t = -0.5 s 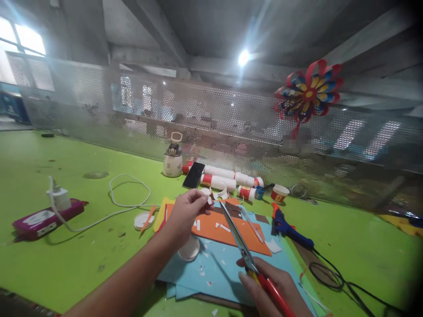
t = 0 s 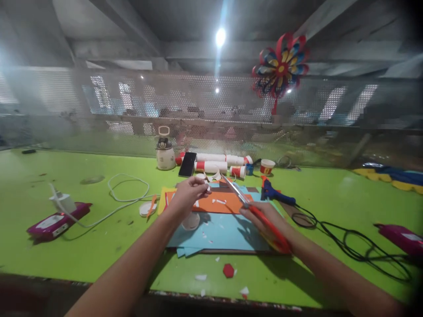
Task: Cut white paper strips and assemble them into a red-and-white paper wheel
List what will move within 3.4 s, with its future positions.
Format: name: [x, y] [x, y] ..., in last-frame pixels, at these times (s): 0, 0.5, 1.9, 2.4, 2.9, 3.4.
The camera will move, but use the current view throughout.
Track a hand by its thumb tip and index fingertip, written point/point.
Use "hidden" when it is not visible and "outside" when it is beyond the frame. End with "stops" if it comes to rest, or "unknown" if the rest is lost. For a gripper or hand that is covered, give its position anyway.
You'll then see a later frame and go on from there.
red-handled scissors: [250, 208] [258, 208] [257, 212] stops
left hand: [210, 186]/[206, 185] [204, 185]/[201, 184] [221, 201]/[222, 204] [223, 202]/[217, 206] [222, 202]/[217, 205] [216, 191]/[220, 188]
right hand: [242, 210]/[248, 220] [251, 208]/[249, 212] [251, 211]/[248, 212] [251, 212]/[249, 214] stops

